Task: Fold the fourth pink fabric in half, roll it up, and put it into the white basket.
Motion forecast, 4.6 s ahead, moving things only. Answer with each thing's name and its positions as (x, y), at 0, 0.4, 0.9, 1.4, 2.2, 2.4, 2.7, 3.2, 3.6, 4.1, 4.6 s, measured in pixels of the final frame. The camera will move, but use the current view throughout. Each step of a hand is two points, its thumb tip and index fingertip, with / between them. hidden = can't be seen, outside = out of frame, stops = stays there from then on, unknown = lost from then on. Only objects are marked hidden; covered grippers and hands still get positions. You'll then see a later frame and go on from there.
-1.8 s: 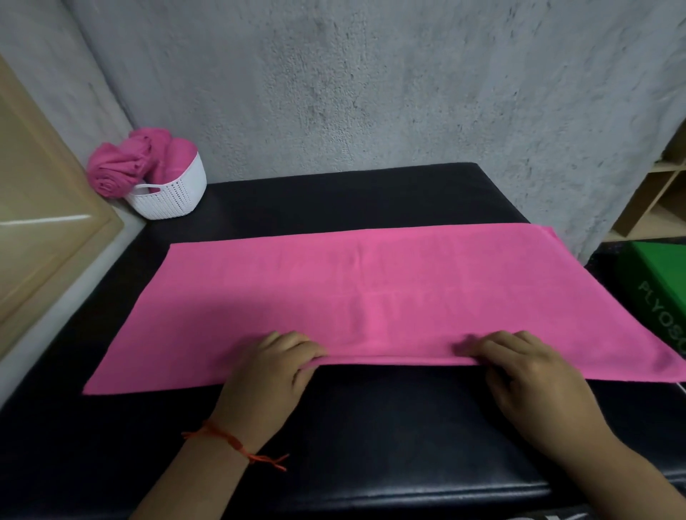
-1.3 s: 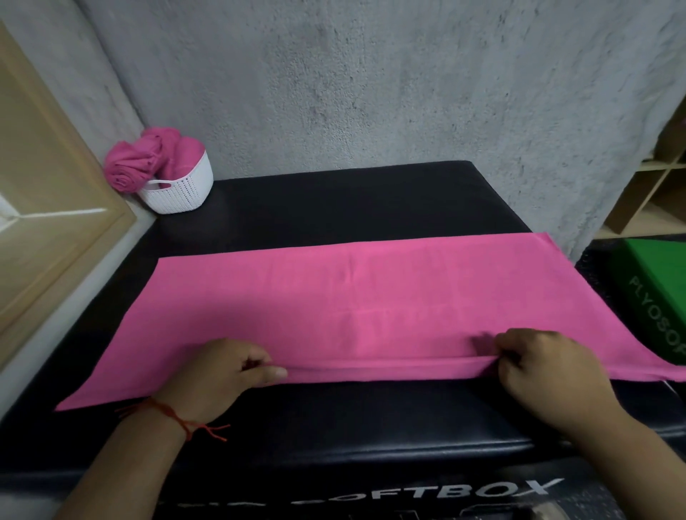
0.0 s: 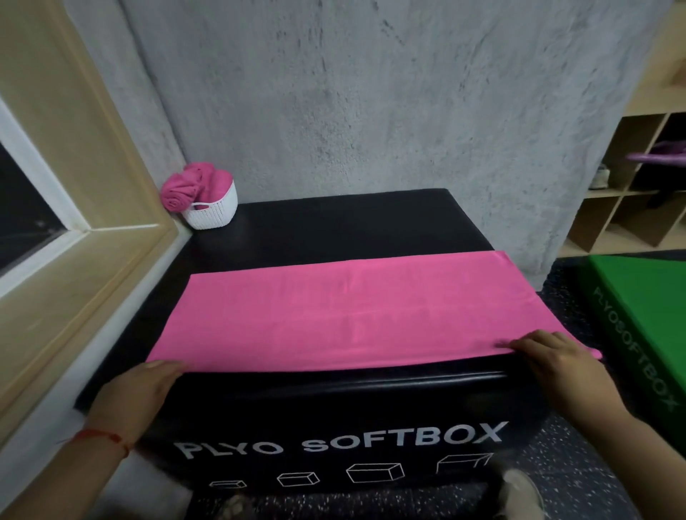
pink fabric: (354, 313) (361, 286) (352, 289) (354, 286) stops
left hand: (164, 383)/(179, 368) (180, 289)/(182, 289) (219, 273)/(212, 281) (222, 266)/(214, 276) (215, 266)/(206, 270) (281, 262)/(279, 266) (310, 262)/(306, 265) (310, 259)/(305, 263) (354, 268)/(337, 267) (269, 260)/(251, 274) (263, 262)/(245, 273)
right hand: (529, 367)/(513, 347) (517, 273)/(500, 256) (467, 260)/(462, 255) (469, 260)/(463, 256) (463, 257)/(462, 255) (434, 252)/(436, 249) (381, 262)/(381, 259) (385, 259)/(385, 257) (357, 271)/(365, 266) (424, 255)/(444, 256) (443, 259)/(465, 264)

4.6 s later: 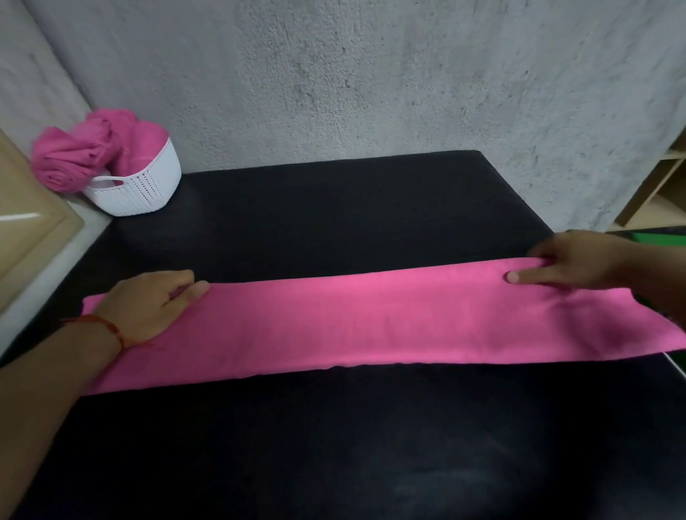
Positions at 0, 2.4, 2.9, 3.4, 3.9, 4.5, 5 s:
pink fabric: (354, 318) (310, 477) outside outside (318, 465) (319, 393) (318, 394)
left hand: (203, 284)/(177, 301) outside outside outside outside/(6, 415) (285, 373)/(293, 337) (232, 364)/(235, 318)
right hand: (507, 279)/(539, 285) outside outside outside (648, 346)/(658, 358) (372, 369)/(367, 332) (430, 370)/(430, 312)

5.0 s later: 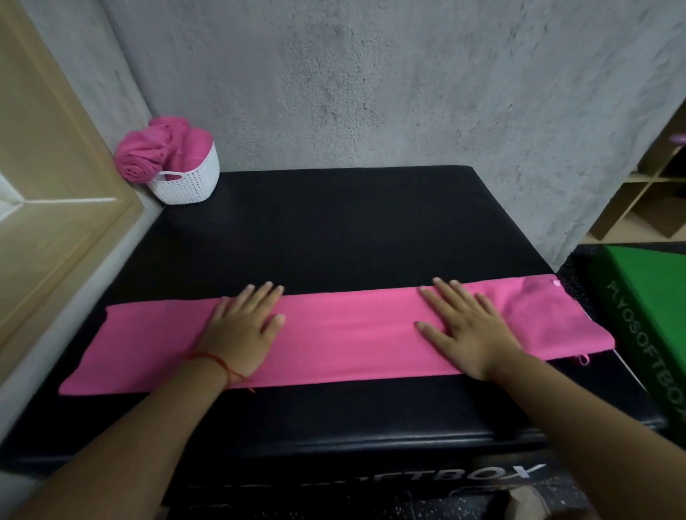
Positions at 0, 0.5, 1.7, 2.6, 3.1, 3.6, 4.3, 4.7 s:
pink fabric: (341, 336) (339, 336) (319, 338) (305, 337) (345, 288) (348, 291) (355, 301) (348, 301)
left hand: (278, 313)/(277, 283) (147, 310)/(131, 294) (141, 311)/(128, 295) (138, 320)/(131, 314) (259, 331)/(237, 343) (313, 362)/(291, 377) (301, 385)/(292, 389) (307, 413)/(327, 387)
right hand: (422, 322)/(423, 284) (511, 304)/(531, 279) (377, 283)/(377, 295) (453, 329)/(457, 327) (408, 229)/(416, 208) (387, 331)/(382, 308) (361, 426)/(357, 377) (358, 427)/(357, 383)

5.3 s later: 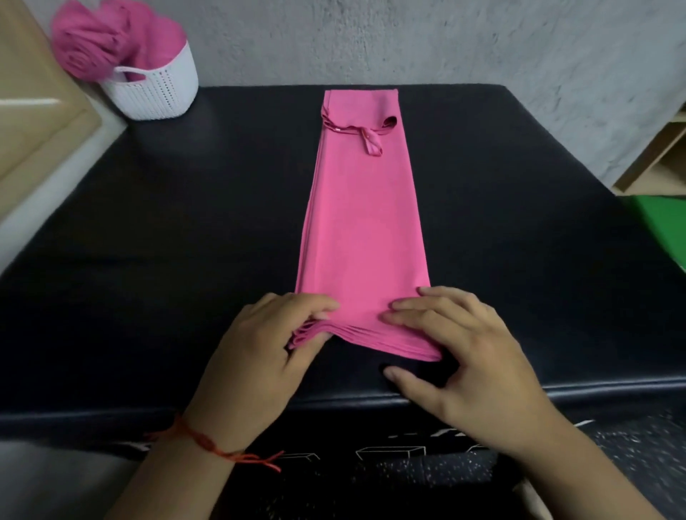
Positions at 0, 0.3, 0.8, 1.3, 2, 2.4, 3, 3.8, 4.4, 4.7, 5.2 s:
pink fabric: (364, 220) (369, 219) (373, 209) (372, 214) (372, 209) (374, 211) (374, 213) (375, 209) (371, 216) stops
left hand: (328, 332)/(336, 307) (334, 327)/(332, 298) (327, 315)/(320, 293) (297, 323)/(332, 325) (332, 317)/(332, 308) (332, 317)/(337, 324) (309, 316)/(336, 324) (322, 326)/(323, 308) (317, 304)/(303, 325) (310, 304)/(315, 298) (323, 338)/(334, 311)
right hand: (391, 373)/(389, 321) (412, 346)/(404, 326) (418, 323)/(410, 303) (428, 329)/(406, 325) (418, 332)/(405, 308) (423, 326)/(415, 322) (429, 321)/(423, 313) (427, 340)/(413, 308) (434, 324)/(440, 325) (435, 310)/(439, 313) (430, 336)/(418, 304)

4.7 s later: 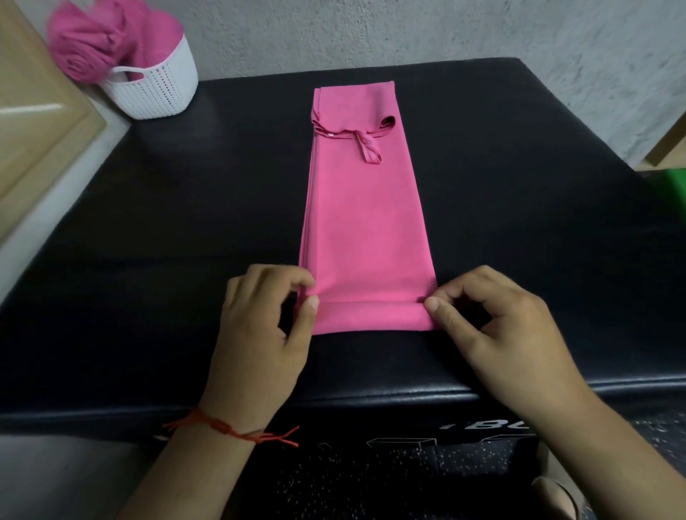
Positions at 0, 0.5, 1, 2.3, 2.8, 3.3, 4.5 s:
pink fabric: (366, 212) (365, 214) (368, 220) (365, 225) (365, 226) (363, 224) (355, 238)
left hand: (307, 303)/(310, 297) (320, 337)/(330, 309) (318, 312)/(305, 310) (314, 309)/(304, 304) (300, 314)/(322, 308) (314, 327)/(317, 294) (305, 303)/(306, 307)
right hand: (434, 307)/(437, 310) (428, 333)/(417, 301) (434, 320)/(445, 317) (431, 317)/(440, 305) (435, 295)/(436, 298) (434, 307)/(446, 289) (427, 282)/(441, 312)

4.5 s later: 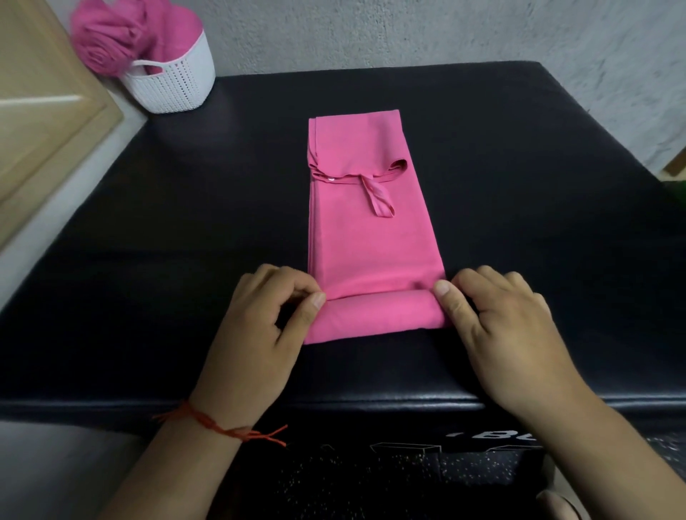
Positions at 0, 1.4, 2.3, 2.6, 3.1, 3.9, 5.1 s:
pink fabric: (371, 238) (371, 238) (371, 233) (372, 242) (375, 254) (376, 252) (383, 252)
left hand: (318, 302)/(319, 306) (323, 289)/(312, 315) (333, 319)/(333, 280) (326, 305)/(314, 297) (329, 315)/(333, 308) (338, 317)/(339, 294) (365, 153)/(377, 155)
right hand: (443, 286)/(456, 317) (443, 283)/(454, 311) (427, 321)/(445, 286) (431, 323)/(443, 297) (439, 293)/(451, 313) (425, 311)/(442, 296) (434, 310)/(446, 309)

